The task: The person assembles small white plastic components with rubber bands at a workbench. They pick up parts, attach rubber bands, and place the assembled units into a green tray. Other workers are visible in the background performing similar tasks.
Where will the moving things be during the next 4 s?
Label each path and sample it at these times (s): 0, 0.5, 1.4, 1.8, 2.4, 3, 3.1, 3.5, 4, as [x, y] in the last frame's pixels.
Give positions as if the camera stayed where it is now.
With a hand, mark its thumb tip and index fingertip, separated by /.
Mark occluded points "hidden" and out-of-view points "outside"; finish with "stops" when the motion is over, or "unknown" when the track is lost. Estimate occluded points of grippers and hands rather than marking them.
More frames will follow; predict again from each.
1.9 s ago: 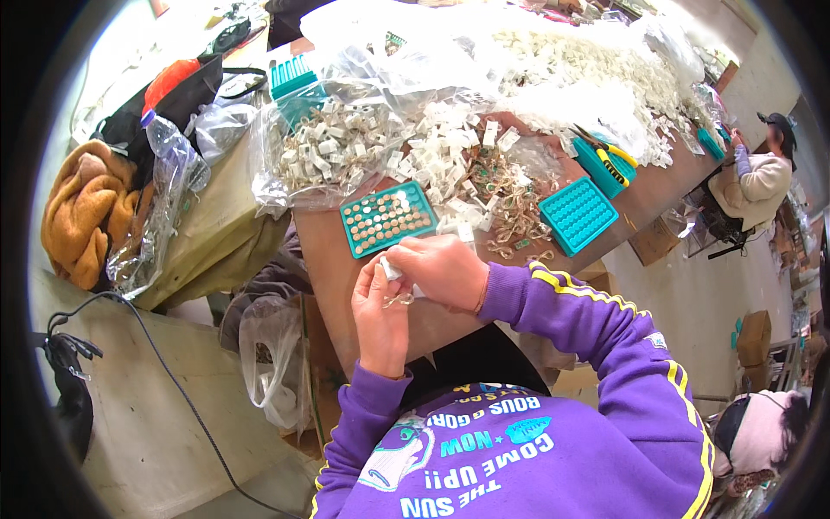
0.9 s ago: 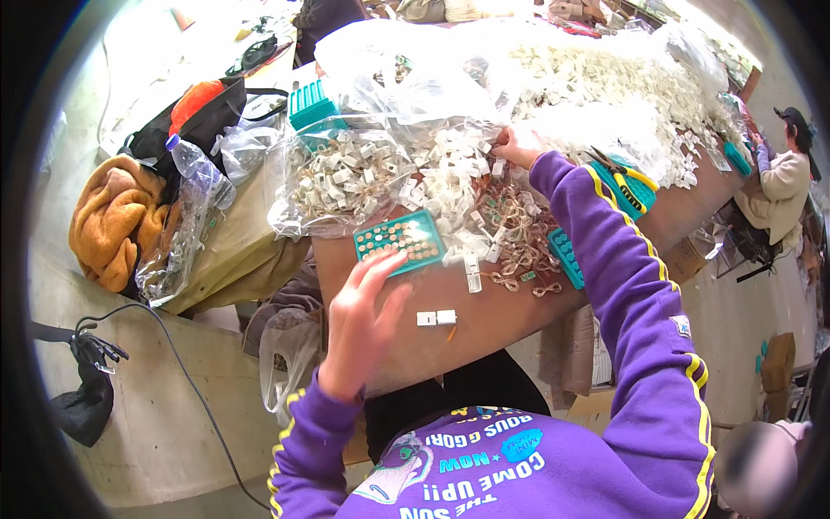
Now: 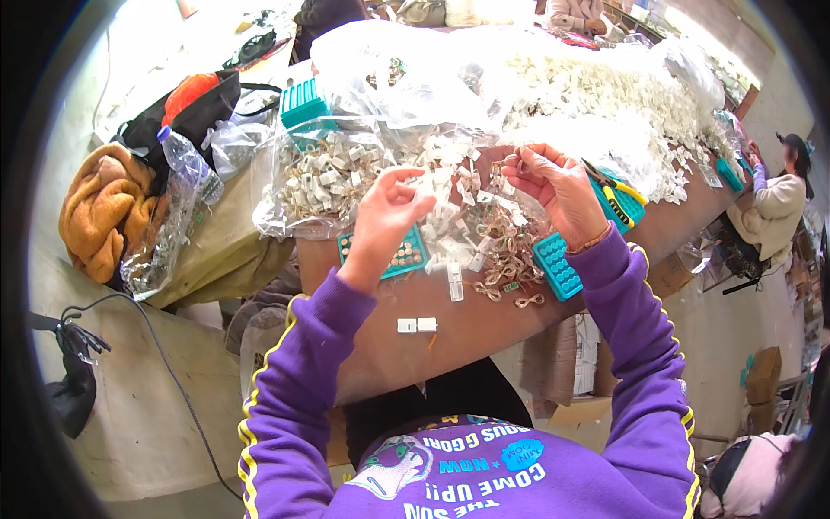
white hinged plastic battery case: hidden [376, 331] [337, 358] [358, 352] [349, 358] [360, 342] [356, 342] [367, 344] [398, 340]
coiled wire with small circuit board: [515, 167] [499, 238] [410, 333] [402, 325] [413, 348] [424, 369] [422, 369] [423, 379] [424, 396]
left hand: [431, 204]/[423, 185] [363, 341]/[361, 333] [367, 336]/[364, 325] [386, 335]/[383, 328] [371, 339]/[376, 329] [365, 347]/[362, 325] [365, 349]/[358, 334] [374, 357]/[365, 355] [399, 364]/[391, 351]
right hand: [528, 150]/[517, 153] [481, 228]/[480, 227] [417, 324]/[410, 324] [414, 332]/[408, 314] [392, 347]/[393, 341] [387, 343]/[385, 339] [386, 344]/[382, 342] [388, 355]/[385, 357] [409, 361]/[409, 356]

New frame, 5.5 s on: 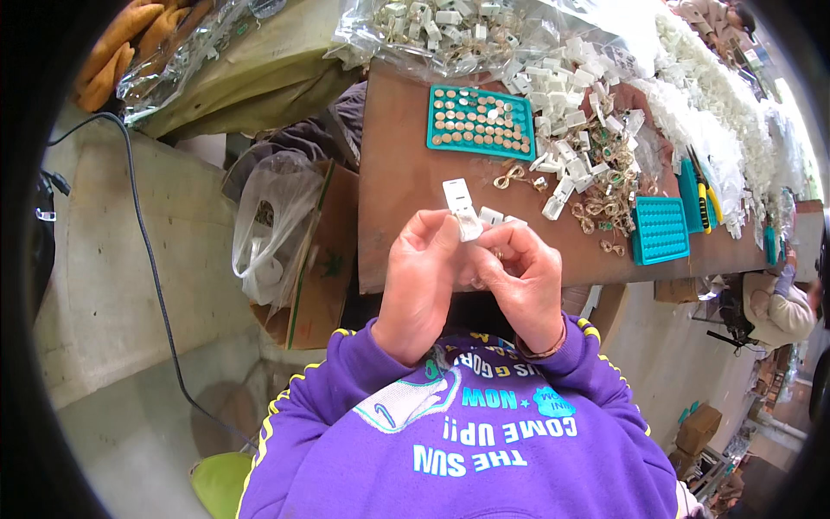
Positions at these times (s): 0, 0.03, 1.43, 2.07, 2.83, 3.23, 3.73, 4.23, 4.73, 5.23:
white hinged plastic battery case: [462, 210] [462, 209] [466, 162] [468, 162] [480, 169] [484, 171] [472, 159] [465, 161] [472, 159] [480, 165]
coiled wire with small circuit board: [477, 280] [476, 278] hidden hidden [474, 231] stops
left hand: [443, 219]/[457, 222] [444, 217]/[459, 220] [451, 171]/[456, 167] [449, 168]/[463, 163] [461, 177]/[470, 170] [464, 175]/[473, 172] [450, 172]/[462, 168] [443, 168]/[457, 164] [451, 167]/[462, 161] [464, 171]/[472, 165]
right hand: [472, 253]/[474, 249] [472, 252]/[473, 246] [530, 131]/[522, 122] [534, 131]/[530, 128] [503, 187]/[496, 177] [491, 179]/[490, 168] [482, 200]/[475, 178] [514, 102]/[510, 99] [514, 127]/[512, 118] [494, 175]/[498, 167]

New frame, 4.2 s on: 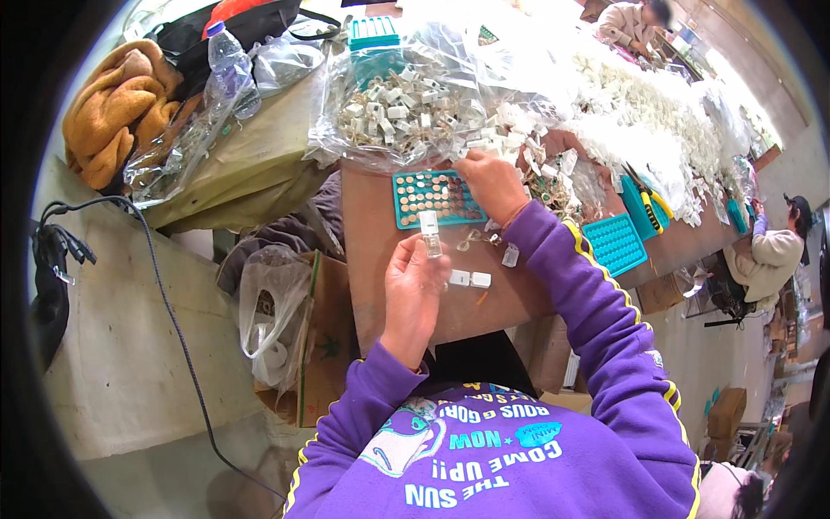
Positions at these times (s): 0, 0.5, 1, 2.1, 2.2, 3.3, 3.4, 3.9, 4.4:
left hand: [413, 243]/[424, 238] [420, 241]/[428, 235] [431, 242]/[436, 236] [428, 240]/[434, 236] [427, 240]/[434, 235] [415, 243]/[426, 236] [415, 243]/[427, 237] [419, 242]/[430, 235] [426, 242]/[434, 237]
right hand: [463, 174]/[460, 172] [465, 197]/[461, 189] [454, 241]/[456, 233] [454, 246]/[452, 239] [453, 246]/[451, 239] [503, 238]/[496, 229] [504, 240]/[498, 231] [494, 251]/[489, 243] [492, 235]/[487, 233]

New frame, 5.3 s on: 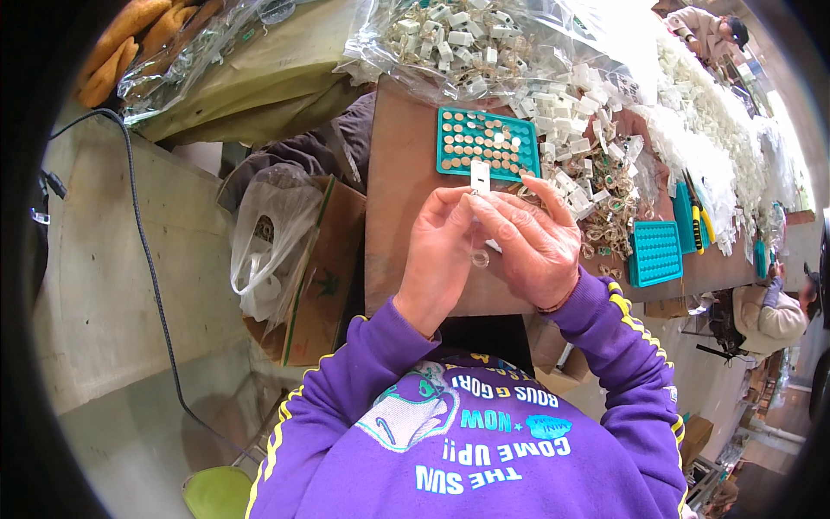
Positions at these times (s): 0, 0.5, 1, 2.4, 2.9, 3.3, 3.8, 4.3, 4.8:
white hinged plastic battery case: [480, 184] [510, 220] [497, 239] [478, 228] [499, 232] [498, 232] [497, 231] [495, 233] [495, 240]
coiled wire with small circuit board: [479, 257] [482, 283] [489, 268] [495, 205] hidden hidden hidden hidden hidden
left hand: [464, 200]/[475, 192] [480, 217]/[503, 208] [477, 224]/[507, 215] [458, 226]/[465, 210] [479, 221]/[496, 207] [492, 228]/[504, 216] [478, 220]/[494, 209] [477, 222]/[491, 212] [476, 236]/[483, 218]
right hand: [494, 229]/[481, 201] [506, 214]/[506, 196] [508, 253]/[505, 220] [505, 213]/[507, 207] [524, 228]/[515, 219] [526, 254]/[500, 225] [515, 231]/[521, 223] [512, 233]/[518, 227] [512, 244]/[522, 230]

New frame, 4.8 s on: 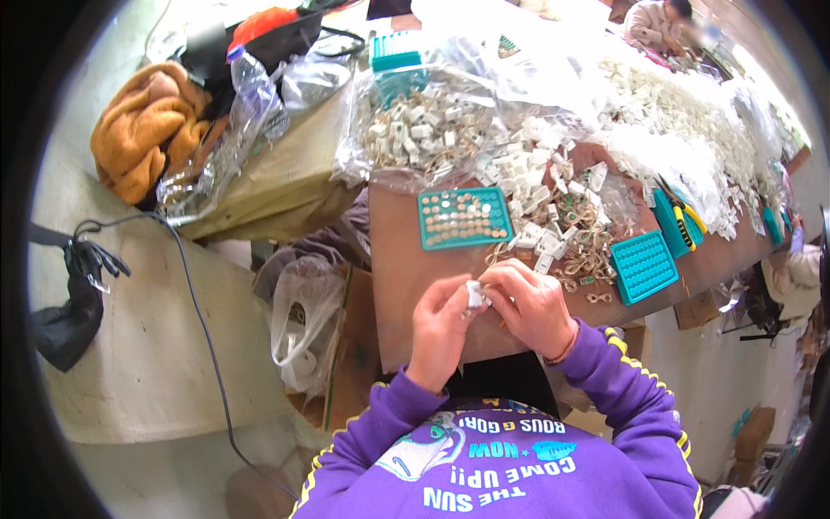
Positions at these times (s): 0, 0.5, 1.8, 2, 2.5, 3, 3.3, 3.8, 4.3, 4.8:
white hinged plastic battery case: hidden hidden [465, 270] [477, 309] [461, 320] [418, 303] [419, 287] [461, 291] [455, 290] [458, 284]
coiled wire with small circuit board: hidden hidden [593, 172] [566, 212] [516, 267] [502, 311] [500, 320] [482, 350] [497, 341] [500, 342]
left hand: [460, 294]/[464, 279] [483, 199]/[500, 164] [459, 280]/[454, 277] [467, 299]/[464, 298] [446, 297]/[469, 279] [456, 296]/[452, 282] [456, 287]/[462, 271] [484, 287]/[504, 281] [485, 286]/[498, 276] [489, 282]/[503, 277]
right hand: [490, 295]/[493, 281] [511, 306]/[515, 301] [599, 162]/[595, 160] [582, 204]/[576, 200] [536, 263]/[529, 255] [506, 302]/[503, 306] [514, 298]/[507, 290] [497, 309]/[508, 294] [503, 305]/[495, 303] [506, 308]/[495, 313]

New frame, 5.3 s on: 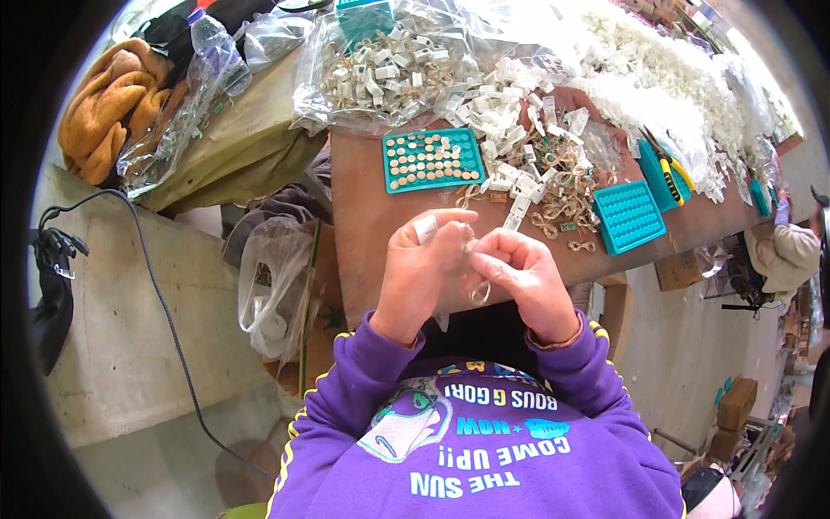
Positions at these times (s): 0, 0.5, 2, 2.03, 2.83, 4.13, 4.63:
white hinged plastic battery case: [425, 228] [434, 241] [445, 233] [446, 232] [426, 221] [423, 194] [426, 193]
coiled wire with small circuit board: [481, 291] [489, 270] [471, 291] [471, 290] [454, 277] [443, 255] [444, 253]
left hand: [458, 222]/[471, 214] [435, 226]/[453, 209] [448, 257]/[439, 249] [449, 257]/[440, 249] [411, 228]/[420, 226] [407, 205]/[419, 194] [411, 205]/[422, 196]
right hand: [477, 257]/[472, 253] [482, 239]/[481, 226] [465, 272]/[465, 271] [467, 271]/[466, 270] [465, 260]/[460, 255] [479, 159]/[473, 159] [477, 168]/[472, 164]

